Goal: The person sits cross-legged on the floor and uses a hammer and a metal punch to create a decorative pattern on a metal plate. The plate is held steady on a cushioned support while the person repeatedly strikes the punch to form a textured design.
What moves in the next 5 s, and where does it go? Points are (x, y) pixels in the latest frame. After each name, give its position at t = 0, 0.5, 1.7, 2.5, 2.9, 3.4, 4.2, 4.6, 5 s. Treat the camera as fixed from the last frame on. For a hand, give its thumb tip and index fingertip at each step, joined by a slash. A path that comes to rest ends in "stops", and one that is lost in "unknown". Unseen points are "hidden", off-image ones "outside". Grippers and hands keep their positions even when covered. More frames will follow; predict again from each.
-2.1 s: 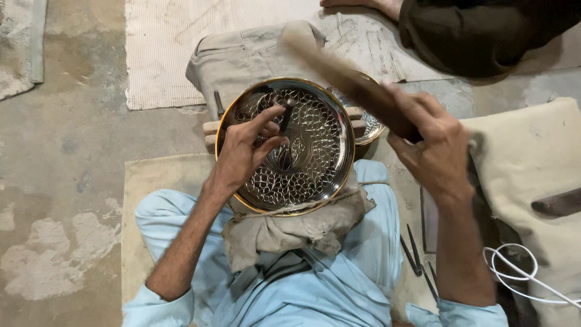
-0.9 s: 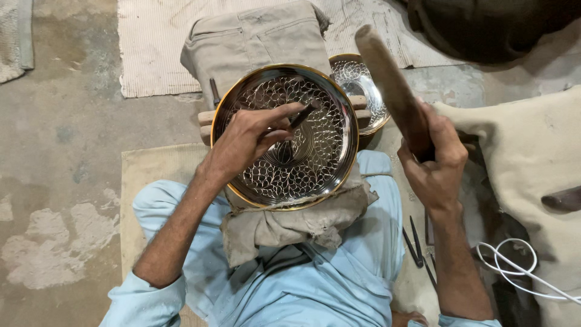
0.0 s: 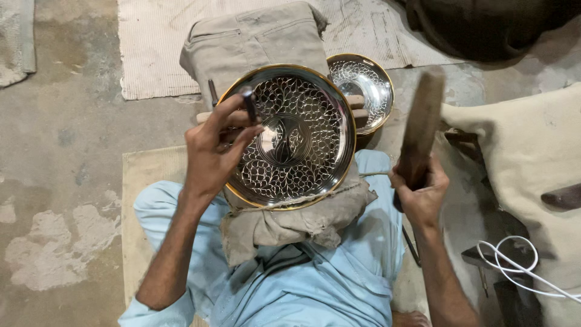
wooden mallet stick: (418, 136) (353, 116) (378, 80) (363, 57) (360, 52) (365, 51) (395, 87) stops
dark metal punch: (251, 108) (229, 124) (279, 96) (282, 101) (282, 100) (284, 100) (291, 101) stops
left hand: (257, 130)/(243, 96) (244, 146)/(224, 114) (291, 116)/(277, 85) (294, 119)/(278, 88) (294, 119)/(278, 88) (293, 120)/(279, 89) (293, 121)/(289, 91) (293, 122)/(291, 91) (297, 125)/(294, 94)
right hand: (389, 172)/(401, 156) (341, 160)/(353, 140) (381, 130)/(402, 94) (386, 66)/(371, 32) (387, 65)/(372, 41) (387, 69)/(376, 43) (411, 90)/(397, 58) (412, 99)/(399, 66) (411, 93)/(406, 63)

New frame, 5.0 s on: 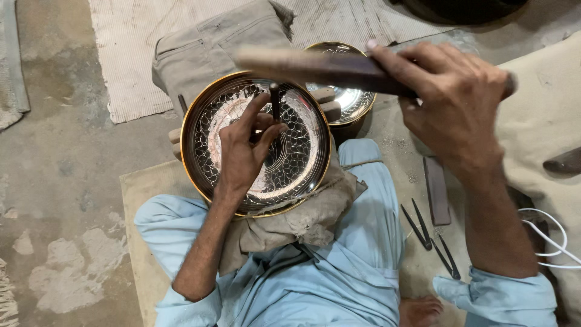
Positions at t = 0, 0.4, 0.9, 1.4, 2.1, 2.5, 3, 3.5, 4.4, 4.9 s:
wooden mallet stick: (370, 73) (368, 93) (364, 124) (365, 149) (374, 149) (363, 132) (377, 96) (370, 80) (392, 122) (391, 80)
dark metal punch: (275, 104) (286, 109) (312, 124) (313, 136) (311, 135) (305, 123) (289, 105) (270, 105) (306, 122) (290, 109)
left hand: (281, 127)/(272, 97) (285, 126)/(285, 96) (296, 139)/(318, 110) (297, 145)/(322, 128) (290, 133)/(319, 121) (292, 139)/(312, 108) (280, 128)/(284, 96) (279, 124)/(265, 96) (292, 140)/(309, 110) (285, 131)/(288, 101)
right hand: (391, 77)/(377, 47) (398, 105)/(383, 68) (389, 152)/(400, 115) (377, 174)/(386, 150) (377, 170)/(397, 147) (388, 152)/(394, 126) (389, 108)/(378, 71) (393, 93)/(357, 51) (393, 155)/(410, 118) (401, 118)/(406, 71)

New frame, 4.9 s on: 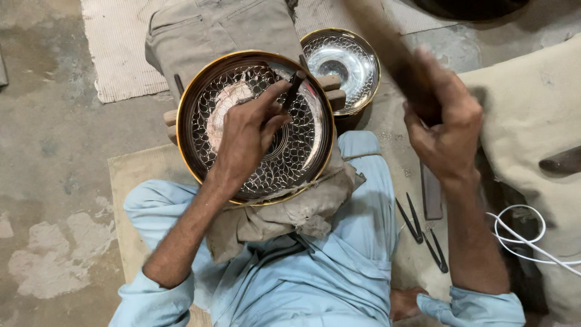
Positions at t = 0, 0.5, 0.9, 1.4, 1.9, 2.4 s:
wooden mallet stick: (401, 65) (375, 61) (377, 84) (371, 84) (395, 89) (367, 114)
dark metal punch: (291, 93) (277, 90) (285, 94) (289, 97) (296, 101) (298, 96)
left hand: (285, 116)/(289, 84) (280, 114)/(272, 81) (281, 117)/(278, 85) (282, 118)/(283, 90) (290, 123)/(293, 91) (289, 121)/(295, 88)
right hand: (407, 107)/(419, 57) (401, 87)/(386, 38) (406, 96)/(384, 57) (402, 101)/(389, 59) (397, 123)/(408, 75) (400, 147)/(388, 104)

